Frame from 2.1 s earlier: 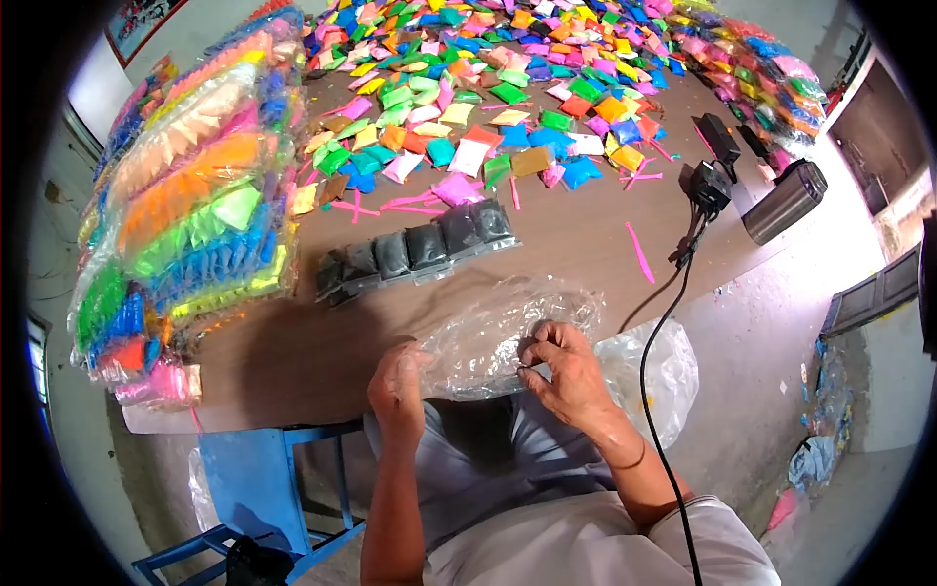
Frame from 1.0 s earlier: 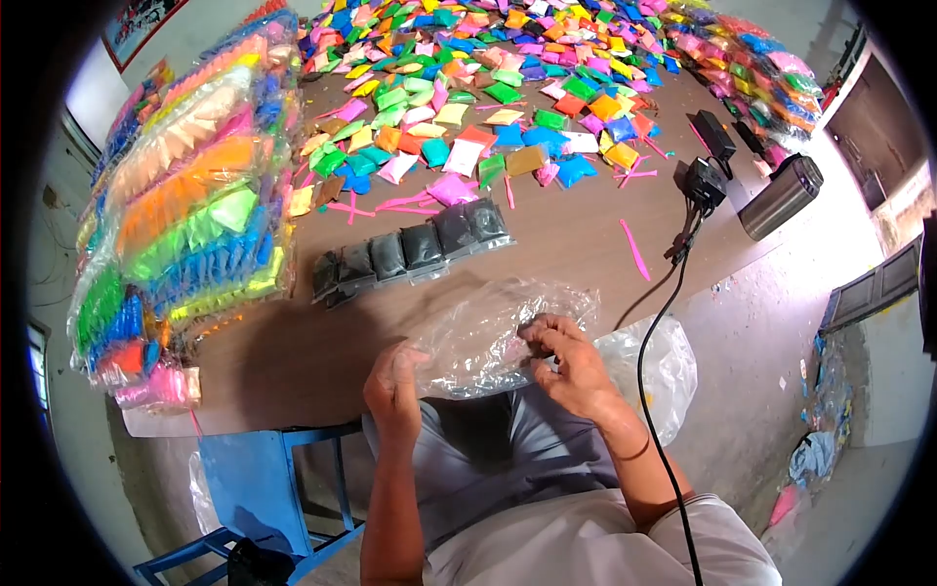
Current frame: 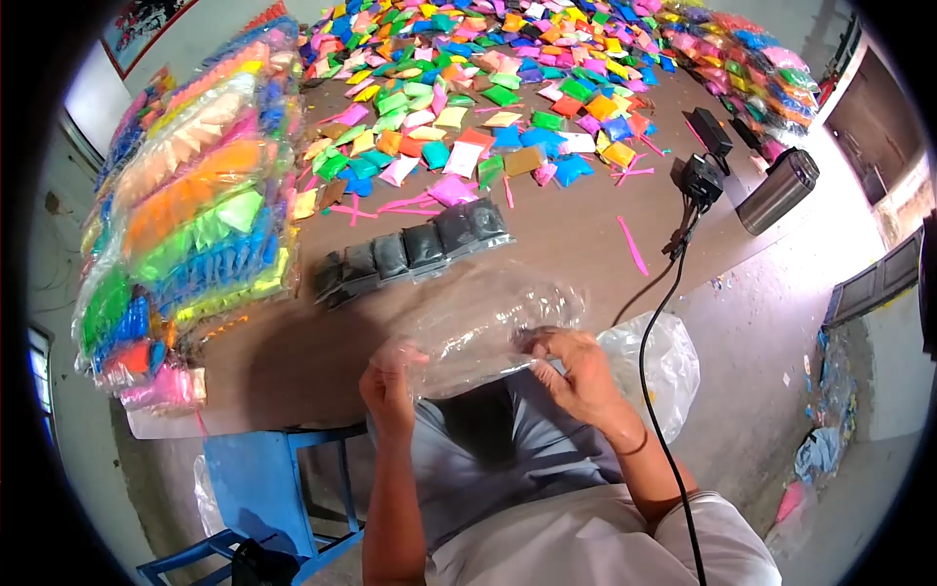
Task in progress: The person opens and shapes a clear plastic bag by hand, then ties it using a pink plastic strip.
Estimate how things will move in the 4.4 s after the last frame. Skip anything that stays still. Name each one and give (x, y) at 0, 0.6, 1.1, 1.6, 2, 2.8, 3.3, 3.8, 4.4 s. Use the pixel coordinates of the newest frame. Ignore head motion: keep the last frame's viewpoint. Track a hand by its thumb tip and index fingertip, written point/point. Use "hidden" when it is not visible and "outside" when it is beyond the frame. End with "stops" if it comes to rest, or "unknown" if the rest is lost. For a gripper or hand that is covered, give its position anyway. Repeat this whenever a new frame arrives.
clear plastic bag: (486, 331) (479, 367) (485, 373) (496, 367) (503, 358) stops
left hand: (396, 357)/(413, 354) (353, 358)/(401, 355) (440, 405)/(470, 408) (481, 406)/(497, 418) (482, 390)/(494, 405) (474, 391)/(486, 410) stops
right hand: (539, 367)/(543, 355) (523, 357)/(509, 364) (513, 388)/(510, 385) (521, 379)/(526, 370) (500, 361)/(504, 343) stops

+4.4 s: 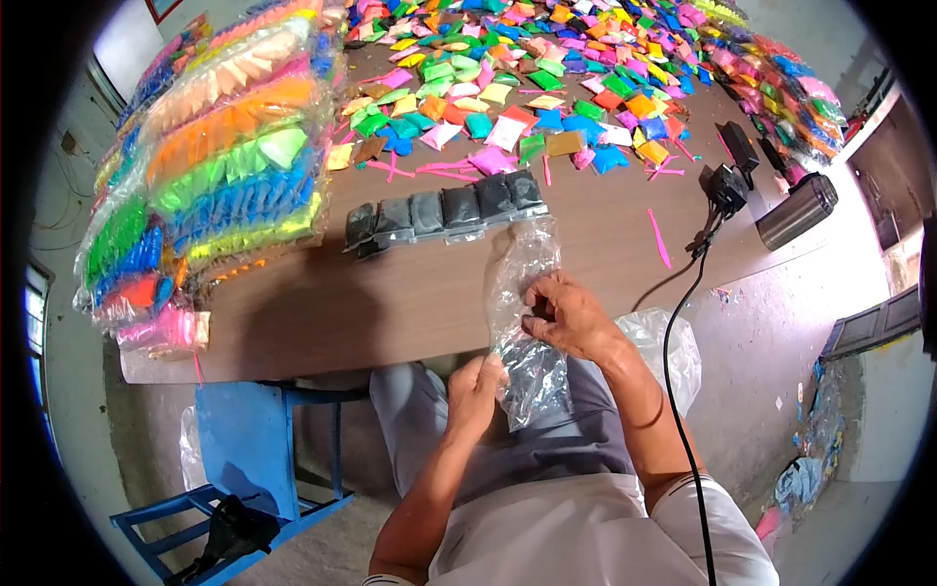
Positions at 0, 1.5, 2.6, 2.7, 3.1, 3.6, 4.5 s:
right hand: (529, 327)/(537, 300) (530, 327)/(535, 302) (528, 323)/(535, 302) (525, 321)/(535, 300) (529, 321)/(536, 302) (537, 342)/(525, 324) (542, 345)/(526, 325)

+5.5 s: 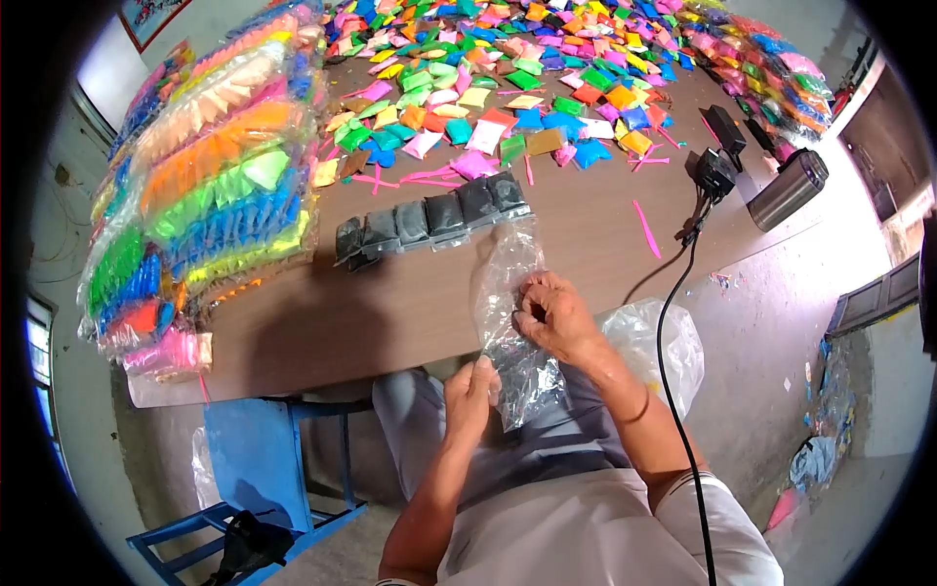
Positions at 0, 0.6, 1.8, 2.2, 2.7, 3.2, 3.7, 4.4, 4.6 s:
clear plastic bag: (517, 324) (508, 323) (488, 298) (486, 308) (480, 329) (473, 342) (480, 357) (478, 355) (487, 352)
left hand: (484, 359)/(495, 383) (475, 356)/(489, 380) (464, 368)/(494, 373) (498, 386)/(506, 377) (497, 388)/(501, 380) (461, 387)/(478, 384) (455, 382)/(475, 389) (465, 382)/(483, 386) (471, 385)/(488, 388)
right hand: (516, 323)/(527, 310) (586, 317)/(583, 316) (510, 402)/(495, 372) (510, 416)/(499, 386) (515, 418)/(508, 386) (517, 427)/(498, 398) (515, 432)/(510, 416) (509, 429)/(504, 402) (514, 418)/(510, 394)

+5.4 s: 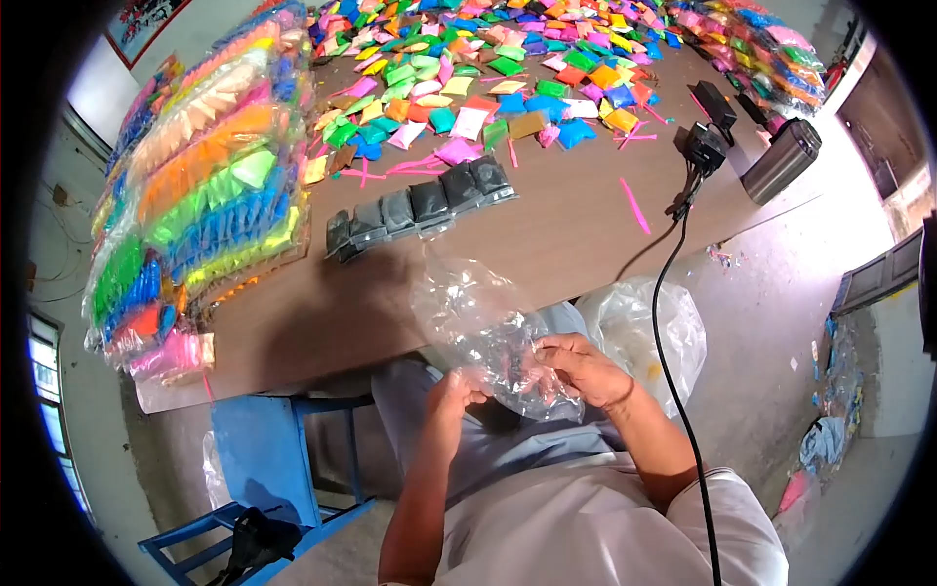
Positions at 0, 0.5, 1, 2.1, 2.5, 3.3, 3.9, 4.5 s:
clear plastic bag: (495, 337) (489, 344) (467, 306) (492, 272) (489, 268) (491, 265) stops
left hand: (451, 374)/(483, 375) (459, 364)/(482, 370) (447, 331)/(474, 349) (419, 341)/(444, 358) (401, 332)/(440, 347) (400, 306)/(425, 326) (399, 298)/(419, 321) (416, 301)/(424, 326)
right hand: (541, 354)/(526, 366) (537, 336)/(533, 340) (552, 254)/(567, 228) (582, 248)/(586, 217) (579, 246)/(582, 214) (579, 243)/(579, 214) (582, 245)/(580, 215) (640, 338)/(640, 332)

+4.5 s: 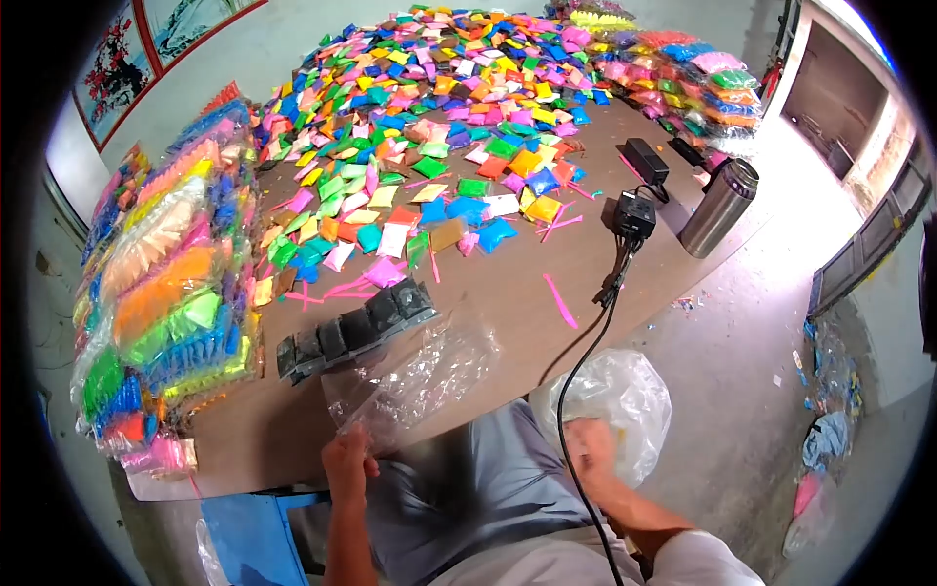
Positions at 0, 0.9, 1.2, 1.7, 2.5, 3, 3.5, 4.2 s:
clear plastic bag: (417, 381) (407, 378) (409, 387) (442, 398) (435, 397) (421, 394) stops
pink plastic strip: (562, 224) (559, 224) (568, 247) (605, 327) (498, 458) (458, 423) (459, 442) (464, 428)
left hand: (355, 425)/(367, 444) (353, 432)/(368, 452) (359, 435)/(374, 456) (392, 448)/(410, 465) (387, 447)/(407, 466) (381, 447)/(402, 463) (384, 446)/(404, 467) (386, 449)/(404, 470)
right hand: (571, 434)/(570, 429) (574, 235)/(569, 229) (568, 247)/(566, 237) (600, 320)/(599, 321) (474, 455)/(480, 448) (448, 412)/(447, 406) (449, 422)/(449, 421) (443, 410)/(448, 415)

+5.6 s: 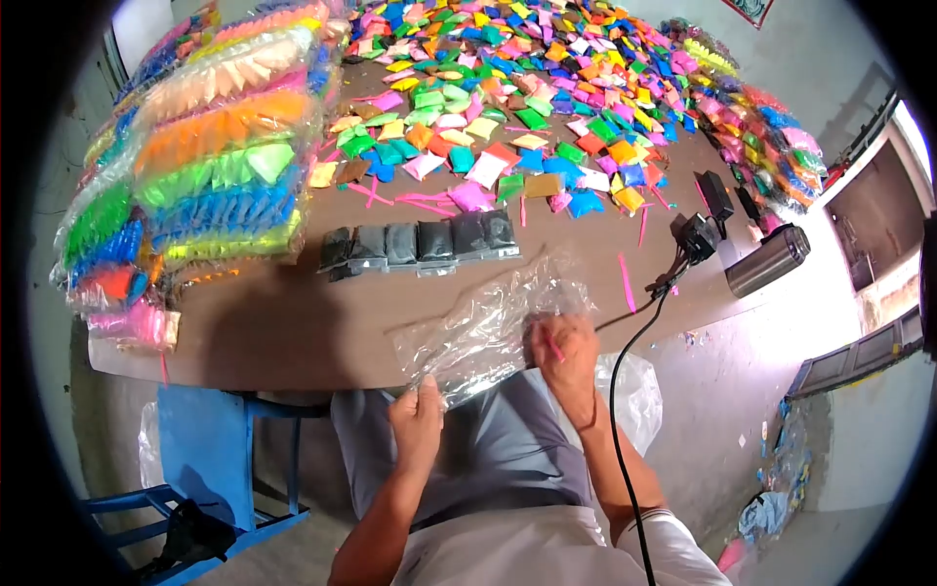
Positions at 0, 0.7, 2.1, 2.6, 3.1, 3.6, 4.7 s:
pink plastic strip: (553, 344) (551, 359) (533, 331) (477, 373) (519, 332) (498, 359) (493, 374)
right hand: (542, 331)/(546, 337) (529, 341)/(536, 349) (511, 329)/(514, 333) (464, 359)/(470, 360) (507, 321)/(510, 325) (480, 349)/(486, 349) (465, 353)/(473, 357)

